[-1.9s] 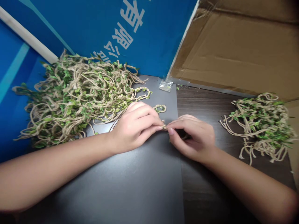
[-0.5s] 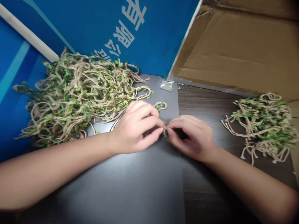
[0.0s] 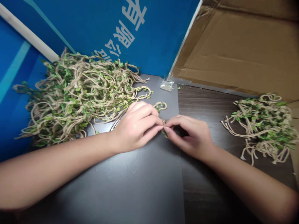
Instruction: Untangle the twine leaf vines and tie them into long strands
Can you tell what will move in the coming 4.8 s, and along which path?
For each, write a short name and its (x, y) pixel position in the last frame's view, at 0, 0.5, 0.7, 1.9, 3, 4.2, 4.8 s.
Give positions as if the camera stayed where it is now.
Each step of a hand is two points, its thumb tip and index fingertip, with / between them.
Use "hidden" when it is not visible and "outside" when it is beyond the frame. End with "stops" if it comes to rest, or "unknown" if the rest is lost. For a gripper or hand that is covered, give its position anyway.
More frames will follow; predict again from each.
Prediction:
twine leaf vine strand: (164, 129) (165, 133) (165, 133) (165, 134) (164, 138) (165, 139) (166, 129)
right hand: (167, 130)/(167, 131) (168, 130)/(167, 133) (167, 131)/(167, 133) (169, 131)/(168, 135) (168, 132)/(170, 136) (167, 132)/(166, 131) (172, 128)/(174, 131)

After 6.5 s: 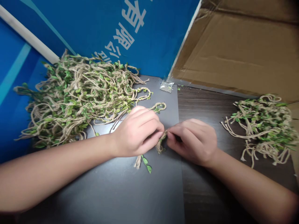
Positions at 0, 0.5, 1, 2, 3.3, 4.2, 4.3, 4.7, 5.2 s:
twine leaf vine strand: (163, 138) (162, 136) (163, 136) (167, 131) (166, 133) (167, 121) stops
left hand: (160, 133)/(161, 133) (159, 130)/(160, 132) (160, 131)/(160, 133) (162, 132)/(156, 132) (163, 132)/(166, 130) (154, 113)/(150, 118) (153, 113)/(150, 117) (153, 115)/(152, 115) (150, 110)/(144, 124)
right hand: (168, 134)/(170, 136) (169, 133)/(164, 127) (169, 132)/(170, 135) (174, 130)/(175, 132) (169, 139)/(169, 131) (182, 124)/(179, 125) (182, 124)/(179, 124) (183, 127)/(181, 127) (188, 121)/(185, 123)

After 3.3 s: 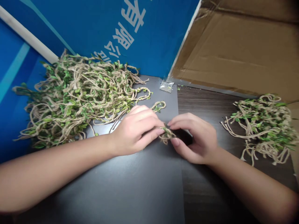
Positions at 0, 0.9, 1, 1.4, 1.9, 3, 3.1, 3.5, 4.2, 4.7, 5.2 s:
twine leaf vine strand: (166, 133) (167, 121) (168, 121) (168, 120) (168, 120) (167, 122) (166, 120) (165, 116) (165, 128) (164, 125) (164, 131)
left hand: (163, 132)/(166, 130) (154, 113)/(150, 118) (153, 113)/(150, 117) (153, 115)/(152, 116) (150, 110)/(144, 124) (147, 109)/(146, 115) (147, 107)/(144, 115) (141, 102)/(139, 105) (159, 130)/(158, 137) (155, 123)/(155, 133) (160, 131)/(165, 129)
right hand: (169, 139)/(169, 132) (182, 124)/(179, 125) (182, 124)/(179, 124) (183, 127)/(181, 127) (188, 121)/(185, 123) (184, 122)/(185, 127) (185, 121)/(185, 126) (181, 123)/(180, 123) (170, 131)/(168, 127) (172, 129)/(170, 129) (170, 134)/(168, 132)

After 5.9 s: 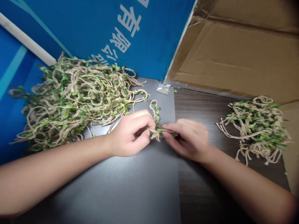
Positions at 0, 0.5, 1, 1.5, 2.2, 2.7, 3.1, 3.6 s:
left hand: (151, 132)/(153, 135) (158, 140)/(157, 134) (158, 130)/(157, 133) (159, 132)/(152, 136) (160, 135)/(159, 130) (159, 133)/(155, 133) stops
right hand: (164, 134)/(163, 130) (163, 138)/(164, 137) (165, 135)/(166, 135) (162, 137)/(163, 136) (164, 131)/(162, 132) (163, 132)/(163, 134) (165, 131)/(165, 135) (164, 131)/(166, 134)

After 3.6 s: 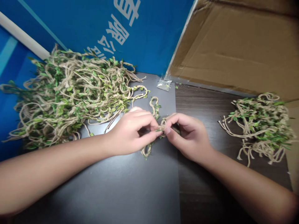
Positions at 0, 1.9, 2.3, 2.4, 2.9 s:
twine leaf vine strand: (162, 126) (170, 86) (113, 106) (100, 110) hidden
thin piece of string: hidden (126, 132) (126, 132) (126, 132) (144, 117)
left hand: (160, 132)/(154, 133) (87, 71)/(91, 74) outside (43, 40)/(44, 34) (144, 121)/(149, 117)
right hand: (165, 129)/(166, 132) (235, 96)/(228, 105) (111, 90)/(114, 102) (112, 103)/(114, 104) (155, 95)/(150, 101)

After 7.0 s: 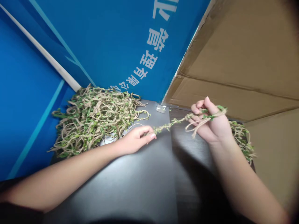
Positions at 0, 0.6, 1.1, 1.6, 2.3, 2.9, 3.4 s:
twine leaf vine strand: (186, 119) (187, 133) (181, 131) (179, 129) stops
thin piece of string: (135, 125) (135, 125) (136, 124) hidden hidden (154, 126) (155, 127)
left hand: (157, 136)/(154, 141) (150, 132)/(156, 130) (152, 137)/(158, 131) (149, 132)/(152, 126) (150, 135)/(150, 133) (151, 134)/(152, 132) (151, 132)/(151, 133)
right hand: (205, 96)/(198, 108) (215, 119)/(213, 118) (151, 133)/(146, 126) (155, 136)/(152, 135) (158, 136)/(158, 139) (156, 137)/(155, 141) (155, 138)/(153, 136)

